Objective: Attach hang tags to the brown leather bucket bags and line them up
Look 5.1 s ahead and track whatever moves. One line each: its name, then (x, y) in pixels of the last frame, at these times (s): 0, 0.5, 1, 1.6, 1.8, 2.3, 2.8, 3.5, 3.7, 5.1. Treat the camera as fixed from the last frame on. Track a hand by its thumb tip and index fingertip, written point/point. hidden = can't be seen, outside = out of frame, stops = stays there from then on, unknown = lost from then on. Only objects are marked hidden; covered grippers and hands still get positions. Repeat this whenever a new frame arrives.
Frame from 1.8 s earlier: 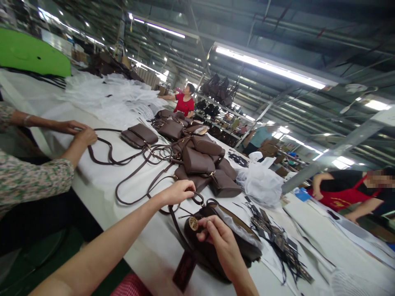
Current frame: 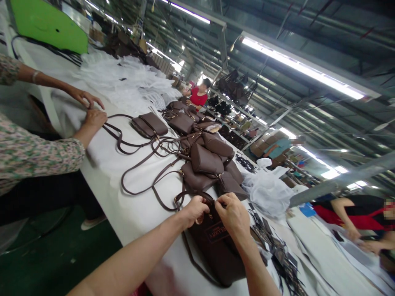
black hang tag with gold lettering: (218, 232) (218, 229) (215, 231) (215, 232) (218, 231) (209, 232) (207, 228) (206, 226) (206, 226) (209, 239)
left hand: (214, 210)/(215, 210) (217, 195)/(211, 203) (215, 197)/(211, 203) (210, 206)/(211, 209) (207, 205)/(210, 209) (201, 197)/(203, 201) (205, 193)/(205, 193) (207, 196)/(205, 195) (209, 196)/(205, 193) (200, 193)/(200, 191)
right hand: (218, 200)/(216, 207) (220, 199)/(218, 205) (216, 199)/(215, 204) (216, 202)/(214, 210) (217, 202)/(214, 198) (207, 201)/(203, 199) (208, 195)/(204, 199) (211, 196)/(206, 200) (211, 196)/(207, 201) (212, 226)/(201, 216)

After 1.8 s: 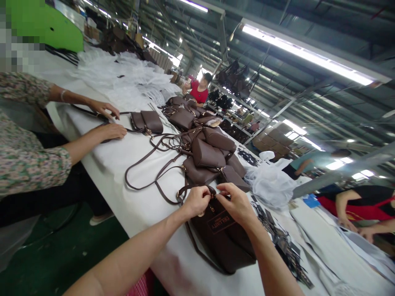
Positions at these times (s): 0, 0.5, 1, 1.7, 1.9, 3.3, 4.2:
brown leather bucket bag with strap and gold charm: (223, 237) (223, 233) (224, 231) (225, 232) (224, 231) (226, 231) (219, 224)
black hang tag with gold lettering: (220, 222) (211, 223) (209, 219) (208, 217) (208, 217) (212, 229) hidden
left hand: (208, 197)/(212, 201) (202, 189)/(204, 193) (206, 186)/(206, 186) (209, 189)/(207, 188) (210, 189)/(207, 186) (202, 186)/(201, 184) (194, 181)/(199, 181)
right hand: (218, 194)/(216, 190) (209, 193)/(205, 192) (209, 188)/(205, 191) (213, 189)/(208, 192) (212, 188)/(208, 193) (214, 217)/(203, 208) (203, 186)/(197, 185)

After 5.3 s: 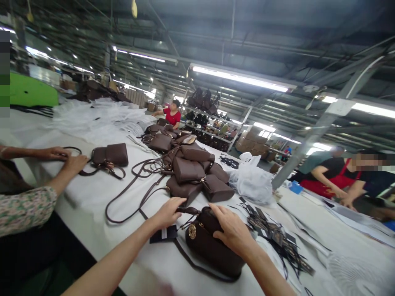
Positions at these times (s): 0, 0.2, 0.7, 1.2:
brown leather bucket bag with strap and gold charm: (216, 245) (223, 245) (236, 240) (250, 258)
black hang tag with gold lettering: (164, 234) (167, 233) (200, 252) (225, 256)
left hand: (180, 214)/(187, 206) (185, 211)/(186, 212) (164, 221)/(164, 223) outside/(191, 285)
right hand: (218, 230)/(208, 206) (227, 228)/(218, 212) (243, 223)/(240, 218) (234, 221)/(233, 212)

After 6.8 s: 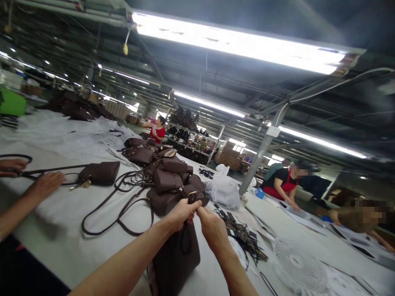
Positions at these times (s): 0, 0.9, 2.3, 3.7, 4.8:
brown leather bucket bag with strap and gold charm: (176, 255) (193, 260) (214, 231) (207, 252) (207, 249)
black hang tag with gold lettering: hidden (160, 267) (191, 246) hidden hidden
left hand: (204, 201)/(195, 207) (208, 214)/(203, 217) (216, 209)/(207, 207) (200, 231)/(195, 229) (196, 227)/(193, 233)
right hand: (202, 215)/(196, 215) (205, 208)/(208, 216) (247, 218)/(242, 223) (254, 267)/(250, 268) (247, 260)/(243, 259)

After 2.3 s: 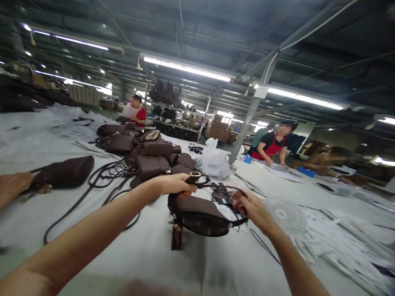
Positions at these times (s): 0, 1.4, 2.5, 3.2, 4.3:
brown leather bucket bag with strap and gold charm: (201, 215) (199, 231) (198, 229) (199, 228) (202, 235)
black hang tag with gold lettering: (177, 237) hidden hidden (172, 272) (172, 272)
white paper strip: hidden hidden (237, 219) hidden (224, 242)
left hand: (199, 193)/(189, 193) (189, 214)/(185, 211) (184, 211)/(183, 216) (184, 212)/(182, 217) (191, 216)/(188, 216)
right hand: (236, 193)/(231, 197) (245, 229)/(241, 231) (238, 225)/(235, 224) (231, 240)/(231, 243) (231, 232)/(234, 239)

